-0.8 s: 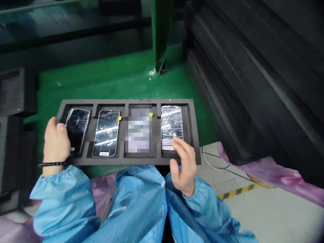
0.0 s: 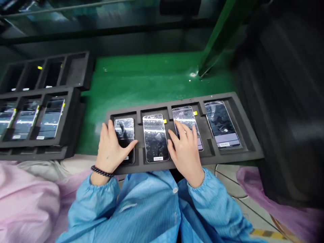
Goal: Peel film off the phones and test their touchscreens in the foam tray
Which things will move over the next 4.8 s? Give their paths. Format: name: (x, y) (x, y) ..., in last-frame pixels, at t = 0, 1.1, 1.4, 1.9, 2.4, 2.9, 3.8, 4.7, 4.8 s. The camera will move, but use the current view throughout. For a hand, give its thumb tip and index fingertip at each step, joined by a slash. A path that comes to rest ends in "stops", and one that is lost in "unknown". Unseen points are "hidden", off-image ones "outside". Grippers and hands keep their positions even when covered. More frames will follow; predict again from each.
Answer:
left hand: (134, 138)/(108, 120) (107, 142)/(99, 133) (102, 143)/(102, 136) (107, 143)/(103, 133) (118, 148)/(104, 127) (109, 129)/(102, 115) (122, 135)/(115, 120) (112, 131)/(115, 120) (115, 130)/(117, 120)
right hand: (171, 140)/(168, 133) (174, 144)/(164, 130) (175, 144)/(162, 130) (174, 143)/(161, 132) (163, 149)/(155, 144) (165, 131)/(162, 118) (165, 123)/(164, 118) (148, 126)/(144, 117) (151, 125)/(147, 115)

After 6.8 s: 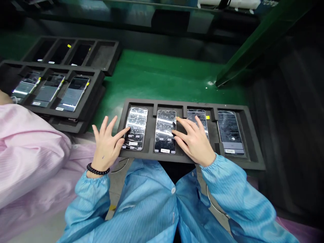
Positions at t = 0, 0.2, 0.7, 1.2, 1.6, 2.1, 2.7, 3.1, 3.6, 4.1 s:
left hand: (123, 138)/(129, 128) (123, 139)/(129, 126) (138, 141)/(143, 126) (124, 151)/(131, 135) (133, 152)/(143, 133) (132, 150)/(140, 136) (123, 143)/(118, 124) (119, 141)/(114, 123) (113, 138)/(109, 120) (111, 135)/(112, 120)
right hand: (175, 136)/(172, 132) (169, 138)/(166, 130) (170, 143)/(166, 138) (171, 146)/(167, 140) (167, 148)/(162, 140) (164, 142)/(160, 133) (169, 153)/(163, 152) (154, 151)/(150, 150) (130, 153)/(129, 147) (153, 138)/(146, 127)

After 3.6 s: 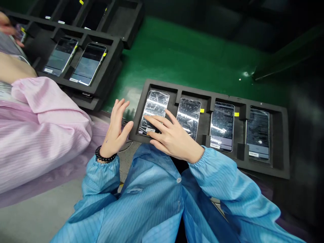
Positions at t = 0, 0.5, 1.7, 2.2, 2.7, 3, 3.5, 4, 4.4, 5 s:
left hand: (133, 122)/(129, 102) (131, 119)/(133, 103) (137, 91)/(144, 84) (135, 91)/(142, 84) (135, 90)/(144, 85) (135, 89)/(144, 86) (134, 89)/(144, 86) (134, 89)/(144, 86) (134, 89)/(144, 86) (136, 92)/(145, 84)
right hand: (150, 141)/(147, 134) (180, 129)/(172, 116) (192, 109)/(187, 104) (205, 112)/(200, 107) (199, 136)/(194, 133) (201, 144)/(196, 147) (186, 108)/(181, 103) (178, 139)/(175, 134) (187, 138)/(181, 124) (193, 141)/(185, 113)

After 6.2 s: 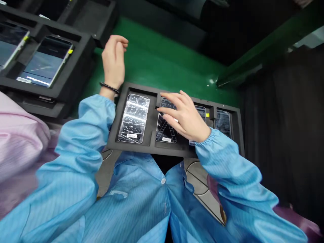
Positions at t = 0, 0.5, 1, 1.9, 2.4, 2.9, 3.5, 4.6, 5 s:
left hand: (122, 41)/(127, 47) (133, 52)/(138, 56) (134, 54)/(139, 57) (134, 54)/(138, 58) (133, 55)/(138, 59) (131, 50)/(138, 60) stops
right hand: (163, 116)/(158, 111) (130, 99)/(129, 96) (151, 100)/(151, 100) (146, 116)/(145, 114) (139, 141)/(139, 138) (141, 132)/(123, 113) (131, 99)/(131, 91) (131, 98)/(130, 91) (123, 128)/(123, 123)

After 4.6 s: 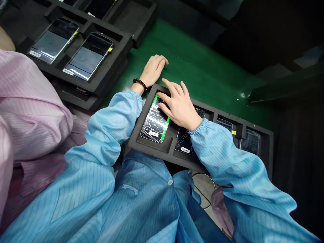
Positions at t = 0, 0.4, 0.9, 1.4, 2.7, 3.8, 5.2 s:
left hand: (166, 55)/(168, 67) (164, 55)/(170, 65) (164, 56)/(167, 67) (163, 58)/(167, 67) (161, 63)/(168, 62) (147, 95)/(151, 88) (162, 57)/(162, 62)
right hand: (158, 104)/(157, 97) (147, 136)/(145, 129) (147, 140)/(144, 136) (157, 149)/(157, 145) (212, 137)/(204, 130) (186, 161)/(181, 155) (205, 153)/(197, 153)

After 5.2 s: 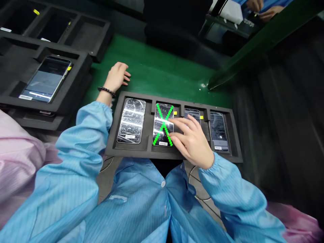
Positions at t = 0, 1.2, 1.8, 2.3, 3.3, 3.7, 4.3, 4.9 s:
left hand: (125, 65)/(127, 70) (129, 72)/(135, 70) stops
right hand: (170, 136)/(168, 139) (126, 128)/(129, 123) (121, 136)/(121, 132) (120, 136)/(119, 134) (135, 99)/(135, 99) (126, 102)/(127, 101) (134, 143)/(137, 141) (130, 105)/(129, 101)

